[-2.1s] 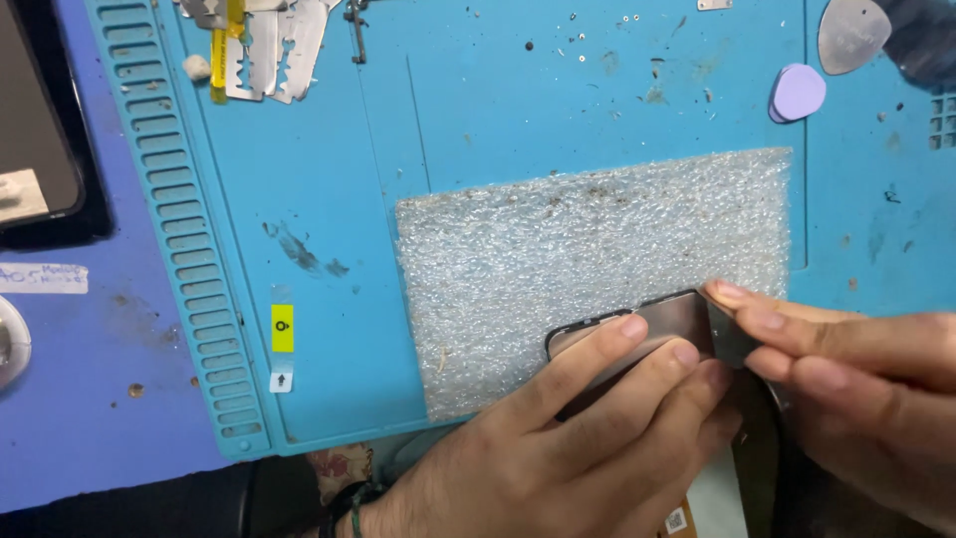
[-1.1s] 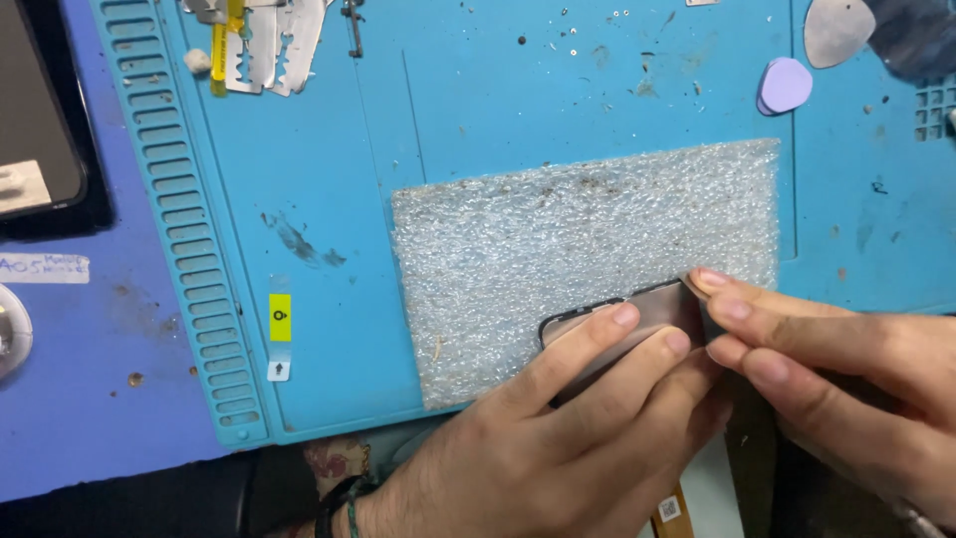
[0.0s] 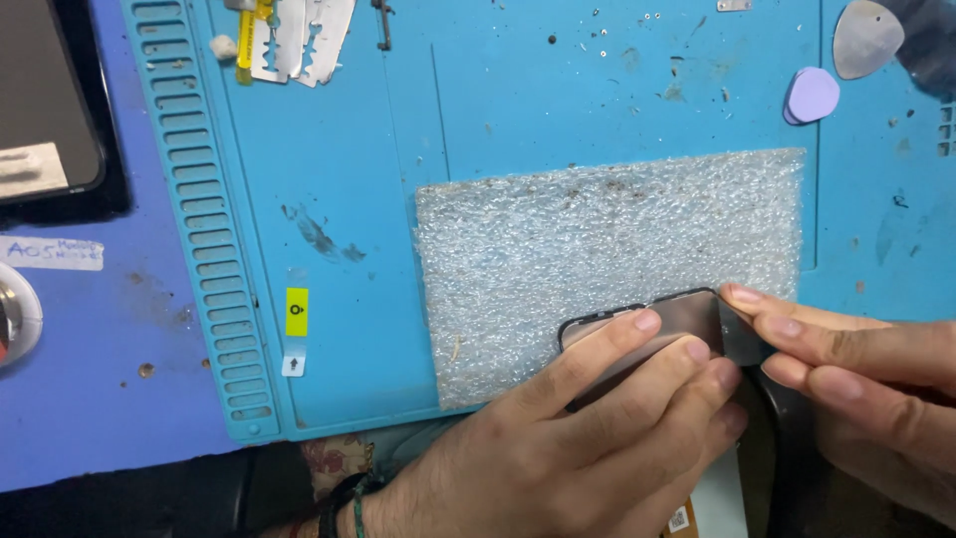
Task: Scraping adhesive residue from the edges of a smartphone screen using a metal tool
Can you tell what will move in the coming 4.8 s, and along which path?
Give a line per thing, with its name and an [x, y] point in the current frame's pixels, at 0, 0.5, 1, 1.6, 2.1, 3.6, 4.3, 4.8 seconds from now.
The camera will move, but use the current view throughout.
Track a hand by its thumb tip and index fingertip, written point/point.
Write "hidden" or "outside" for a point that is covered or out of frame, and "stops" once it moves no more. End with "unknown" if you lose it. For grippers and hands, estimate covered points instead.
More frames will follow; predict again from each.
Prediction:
smartphone screen with orange flex cable: [662, 426] [661, 426] [654, 427] [655, 428] [655, 426] [654, 438] [666, 481] [660, 471]
metal spatula pry tool: [799, 363] [795, 357] [790, 361] [797, 359] [791, 353] [817, 350] [903, 363] [902, 392]
left hand: [694, 419]/[750, 407] [698, 416]/[748, 406] [685, 427]/[738, 408] [694, 428]/[741, 411] [699, 430]/[741, 407] [699, 434]/[731, 424] outside/[732, 489] [722, 480]/[743, 450]
right hand: [824, 395]/[750, 329] [817, 389]/[748, 325] [814, 394]/[745, 329] [829, 383]/[755, 324] [811, 375]/[741, 319] [838, 371]/[768, 329] [804, 318]/[765, 306] [837, 359]/[839, 369]

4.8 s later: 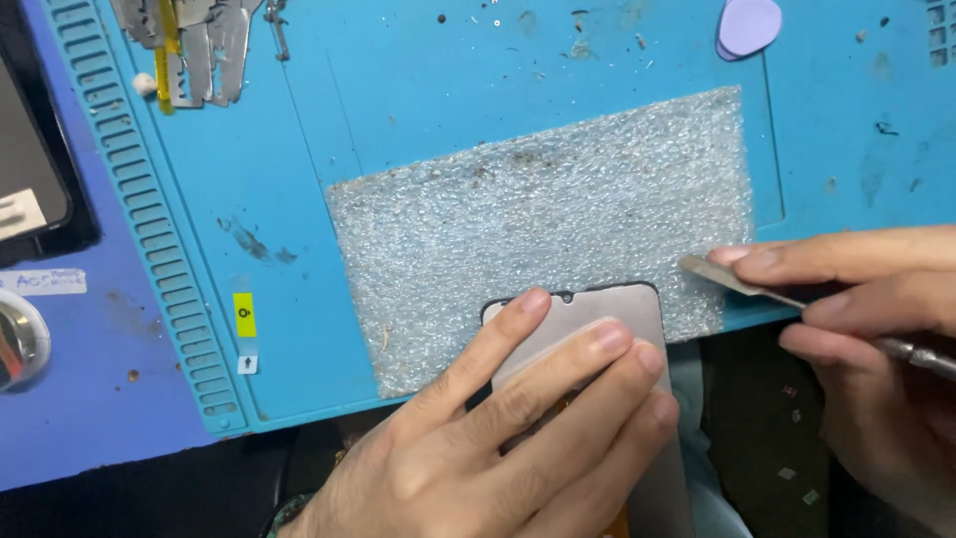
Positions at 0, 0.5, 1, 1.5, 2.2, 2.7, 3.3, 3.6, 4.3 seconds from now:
smartphone screen with orange flex cable: [586, 441] [598, 428] [606, 421] [606, 421] [607, 430] [609, 427] [608, 428] [599, 427] [600, 429]
metal spatula pry tool: [881, 344] [836, 307] [783, 360] [787, 361] [806, 347] [823, 347] [775, 361] [803, 351] [765, 366]
left hand: [655, 449]/[670, 415] [659, 455]/[670, 395] [653, 431]/[670, 358] [643, 421]/[664, 364] [644, 406]/[671, 356] [643, 376]/[664, 351] [643, 418]/[663, 374] [633, 464]/[665, 367] [644, 486]/[674, 368]
right hand: [805, 312]/[810, 323] [777, 284]/[740, 283] [812, 408]/[731, 309] [808, 398]/[738, 303] [845, 385]/[758, 309] [865, 378]/[775, 307] [801, 397]/[724, 300] [821, 381]/[736, 300] [826, 389]/[741, 304]

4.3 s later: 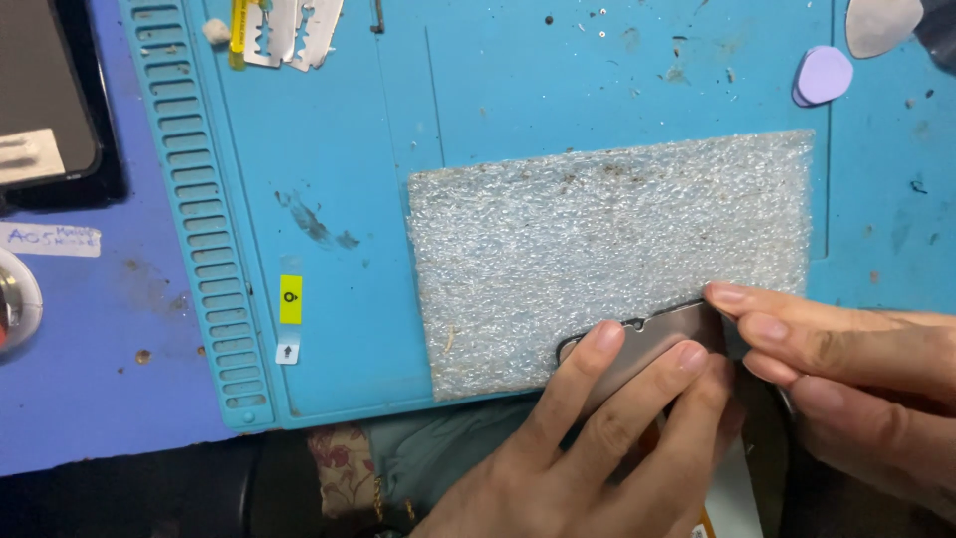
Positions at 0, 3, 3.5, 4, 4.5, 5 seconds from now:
smartphone screen with orange flex cable: [666, 448] [662, 427] [664, 408] [655, 421] stops
metal spatula pry tool: [786, 395] outside stops
steel scalpel: hidden [852, 294] [828, 256] [866, 250] [906, 244] [866, 276]
left hand: [725, 508]/[737, 393] [713, 417]/[749, 375] [722, 404]/[770, 358] [739, 398]/[770, 368] [729, 390]/[758, 363] [715, 368]/[765, 367]
right hand: [834, 419]/[759, 334] [885, 288]/[877, 274] [913, 312]/[884, 293] unknown

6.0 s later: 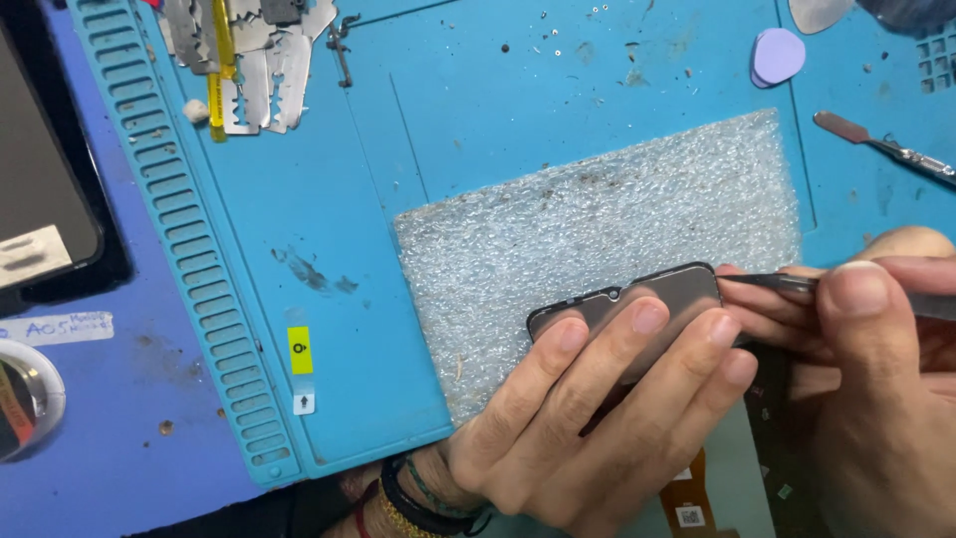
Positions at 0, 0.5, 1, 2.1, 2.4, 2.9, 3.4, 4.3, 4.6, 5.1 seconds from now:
left hand: [710, 404]/[745, 351] [710, 406]/[748, 347] [708, 406]/[747, 348] [713, 407]/[758, 358] [719, 414]/[759, 363] [716, 421]/[760, 367] [712, 411]/[755, 362] [718, 420]/[758, 371] stops
right hand: [864, 264]/[882, 256] [867, 262]/[877, 256] [859, 256]/[879, 248] [861, 246]/[873, 243] [861, 252]/[878, 248] [864, 248]/[880, 242] [853, 253]/[872, 244] [852, 241]/[860, 247] [859, 240]/[866, 245] [853, 234]/[862, 236]

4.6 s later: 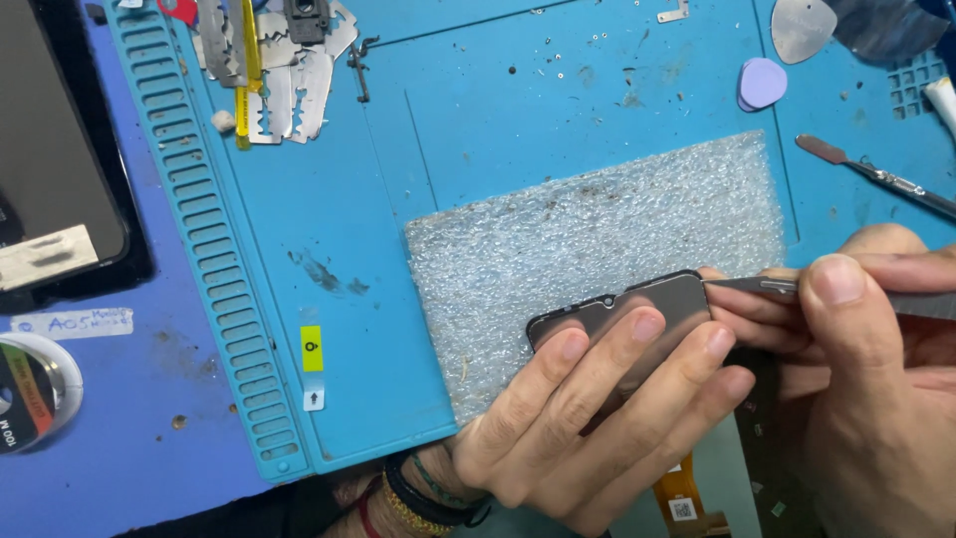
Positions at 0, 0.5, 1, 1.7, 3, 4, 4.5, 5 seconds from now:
smartphone screen with orange flex cable: [654, 427] [655, 426] [654, 432] [639, 458] [610, 447] stops
steel scalpel: [872, 299] [865, 290] [874, 295] [882, 268] [847, 275] [844, 256] [839, 254] [829, 249]
left hand: [708, 419]/[744, 365] [706, 418]/[746, 367] [699, 415]/[742, 369] [689, 423]/[706, 394] [674, 409]/[674, 378] [673, 411]/[679, 381] [645, 417]/[676, 396] [632, 443]/[674, 400]
right hand: [840, 252]/[846, 257] [834, 246]/[842, 248] [837, 256]/[851, 249] [840, 257]/[855, 217] [858, 250]/[799, 281] [804, 227]/[812, 221] [804, 232]/[809, 210] [783, 223]/[785, 217]

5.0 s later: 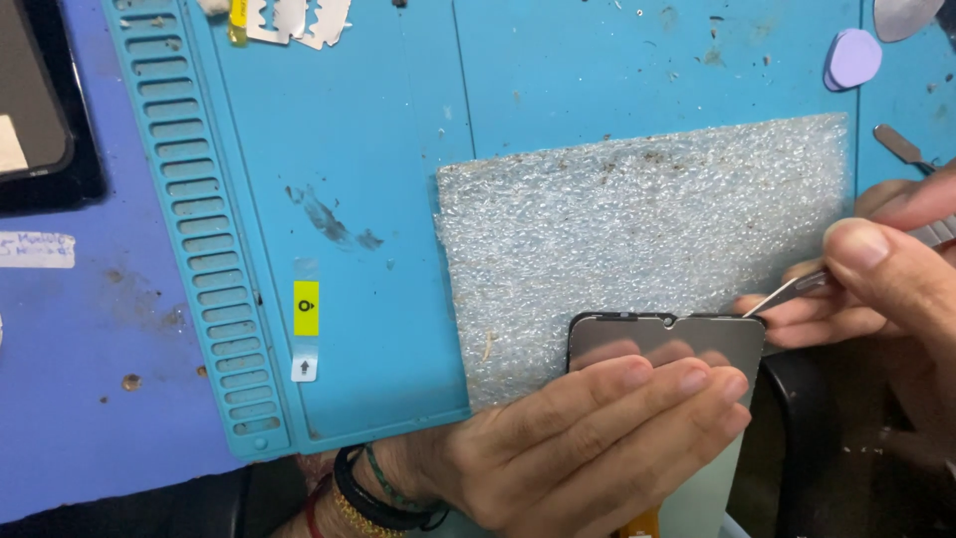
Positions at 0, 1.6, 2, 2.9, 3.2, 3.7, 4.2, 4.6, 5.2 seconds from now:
smartphone screen with orange flex cable: [650, 451] [673, 474] [795, 484] [742, 445] [728, 465] [710, 447] [683, 436] [668, 424] [657, 424]
metal spatula pry tool: [926, 167] [926, 167] [926, 167] [905, 207] [899, 235] [889, 281] [887, 296] [869, 315] [865, 311]
steel scalpel: [889, 253] hidden outside hidden hidden hidden hidden hidden hidden
left hand: [684, 448]/[738, 404] [723, 446]/[760, 408] [842, 504]/[863, 391] [757, 453]/[801, 376] [778, 442]/[794, 404] [770, 421]/[787, 402] [740, 419]/[755, 387] [717, 410]/[740, 380] [685, 416]/[732, 368]

